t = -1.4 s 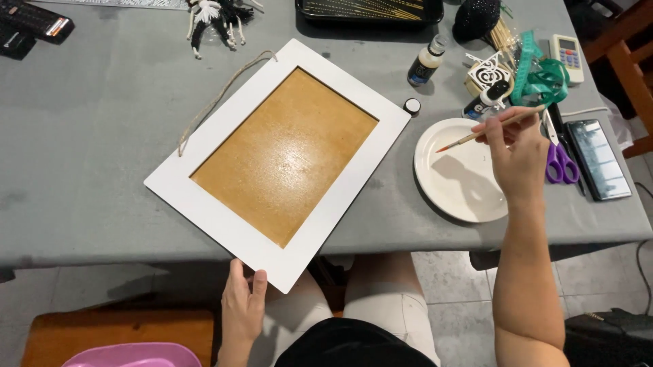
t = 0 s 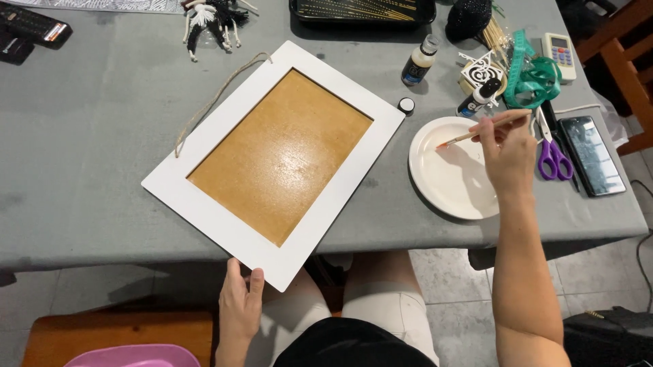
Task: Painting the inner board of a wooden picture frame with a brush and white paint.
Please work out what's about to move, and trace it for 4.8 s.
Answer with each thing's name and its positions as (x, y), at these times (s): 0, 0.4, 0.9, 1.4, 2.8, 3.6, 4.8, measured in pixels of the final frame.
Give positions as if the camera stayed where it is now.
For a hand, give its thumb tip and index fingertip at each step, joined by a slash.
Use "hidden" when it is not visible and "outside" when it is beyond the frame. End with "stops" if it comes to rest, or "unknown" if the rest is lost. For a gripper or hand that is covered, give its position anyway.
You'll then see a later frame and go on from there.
flat wooden paintbrush with orange bristles: (480, 131) (479, 133) (380, 187) (378, 183) (379, 182) (380, 196) (394, 174)
right hand: (484, 117)/(494, 123) (481, 121)/(489, 126) (386, 190)/(399, 191) (382, 184)/(394, 185) (386, 182)/(396, 184) (386, 197)/(398, 199) (402, 174)/(416, 176)

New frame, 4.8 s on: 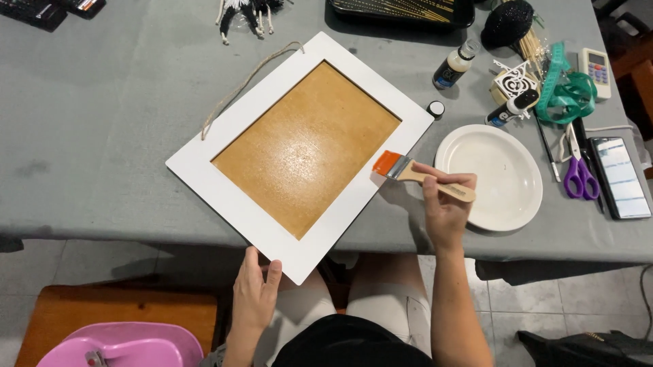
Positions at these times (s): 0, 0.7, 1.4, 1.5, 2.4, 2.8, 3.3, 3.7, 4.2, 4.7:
flat wooden paintbrush with orange bristles: (421, 176) (418, 175) (413, 187) (404, 193) (396, 209) (399, 221) (402, 229) (389, 229) (417, 220) (379, 218)
right hand: (430, 178)/(444, 181) (427, 175)/(440, 180) (421, 188)/(437, 191) (411, 194)/(423, 198) (403, 215)/(420, 217) (405, 226)/(421, 228) (406, 233)/(422, 234) (395, 236)/(409, 237) (424, 230)/(420, 221) (394, 230)/(393, 229)

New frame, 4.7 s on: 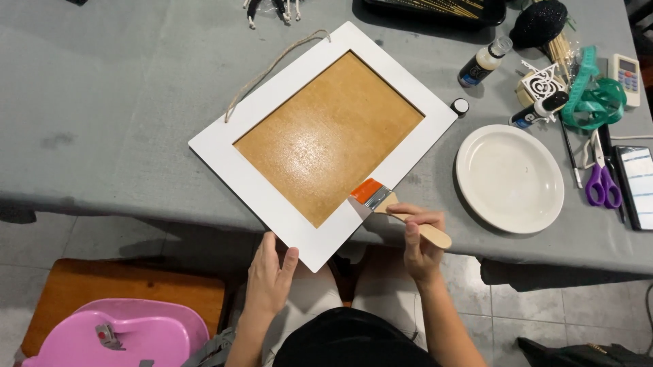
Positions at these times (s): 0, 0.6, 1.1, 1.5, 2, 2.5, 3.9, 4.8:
flat wooden paintbrush with orange bristles: (398, 210) (412, 204) (426, 193) (442, 203) (448, 200) (452, 186) (441, 157) (451, 155)
right hand: (413, 223)/(412, 223) (428, 213)/(431, 213) (443, 200)/(447, 202) (460, 204)/(465, 206) (464, 199)/(469, 202) (467, 186)/(466, 188) (452, 155)/(459, 157) (463, 153)/(475, 158)

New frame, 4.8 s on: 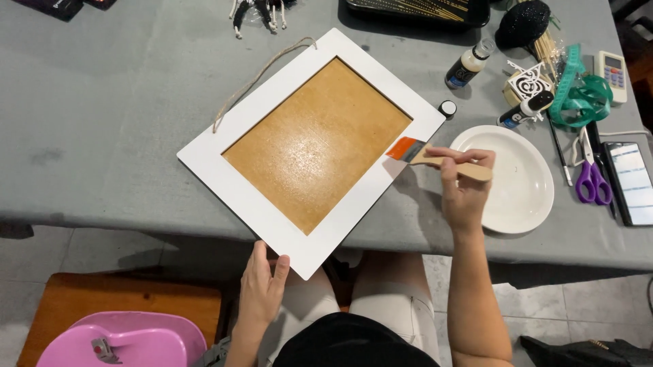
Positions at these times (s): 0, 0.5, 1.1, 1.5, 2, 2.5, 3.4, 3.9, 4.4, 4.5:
flat wooden paintbrush with orange bristles: (437, 159) (412, 180) (410, 190) (429, 203) (421, 212) (409, 230) (418, 212) (450, 162) (423, 144) (429, 145)
right hand: (448, 157)/(461, 161) (421, 181)/(435, 183) (419, 194)/(433, 195) (438, 202)/(451, 205) (428, 211)/(438, 212) (417, 234)/(422, 235) (431, 212)/(436, 216) (466, 163)/(478, 165) (426, 136)/(433, 137) (431, 138)/(437, 138)

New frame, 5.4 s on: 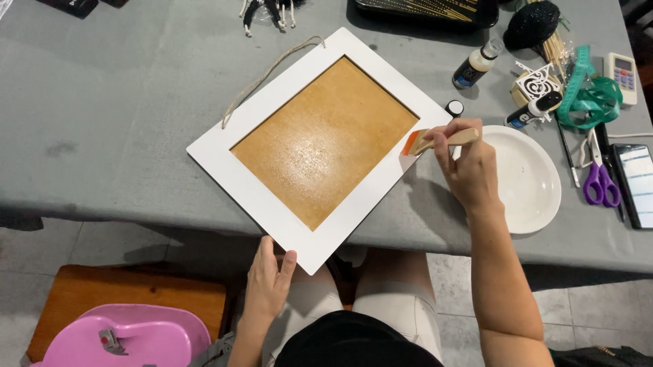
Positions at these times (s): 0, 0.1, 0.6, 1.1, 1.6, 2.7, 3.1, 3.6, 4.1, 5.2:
flat wooden paintbrush with orange bristles: (438, 140) (444, 133) (445, 135) (434, 144) (447, 136) (446, 132) (455, 132) (454, 135) (453, 135) (458, 128)
left hand: (293, 254)/(285, 248) (292, 253)/(285, 248) (293, 253)/(285, 248) (293, 253)/(286, 249) (293, 254)/(286, 248) (293, 253)/(286, 248) (293, 253)/(286, 246) (293, 254)/(286, 244) (293, 254)/(285, 248) (285, 253)/(279, 263)
right hand: (437, 134)/(439, 134) (442, 129)/(453, 128) (445, 131)/(455, 127) (431, 141)/(439, 136) (451, 129)/(448, 131) (451, 124)/(460, 126) (469, 119)/(472, 123) (462, 123)/(467, 125) (458, 128)/(465, 127) (483, 125)/(484, 124)

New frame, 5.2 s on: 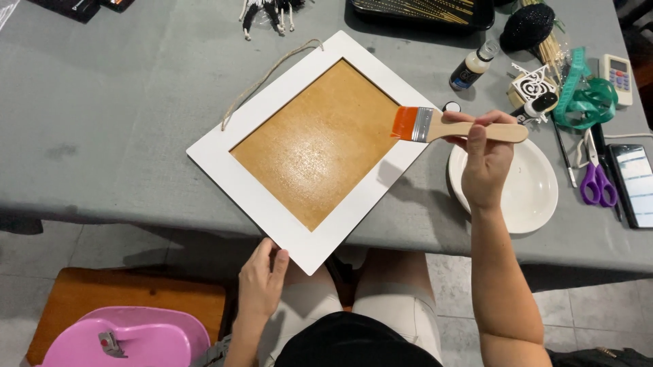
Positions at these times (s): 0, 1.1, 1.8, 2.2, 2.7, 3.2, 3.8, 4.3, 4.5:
flat wooden paintbrush with orange bristles: (454, 128) (572, 192) (499, 162) (430, 154) (486, 162) (439, 157) (435, 145) (444, 137) (463, 150)
left hand: (284, 254)/(278, 264) (272, 261)/(284, 265) (263, 263)/(278, 266) stops
right hand: (478, 125)/(480, 124) (594, 192)/(591, 196) (514, 161)/(527, 156) (441, 143)/(446, 153) (496, 164)/(489, 159) (455, 159)/(460, 161) (446, 143)/(457, 146) (457, 134)/(468, 139) (478, 143)/(486, 144)

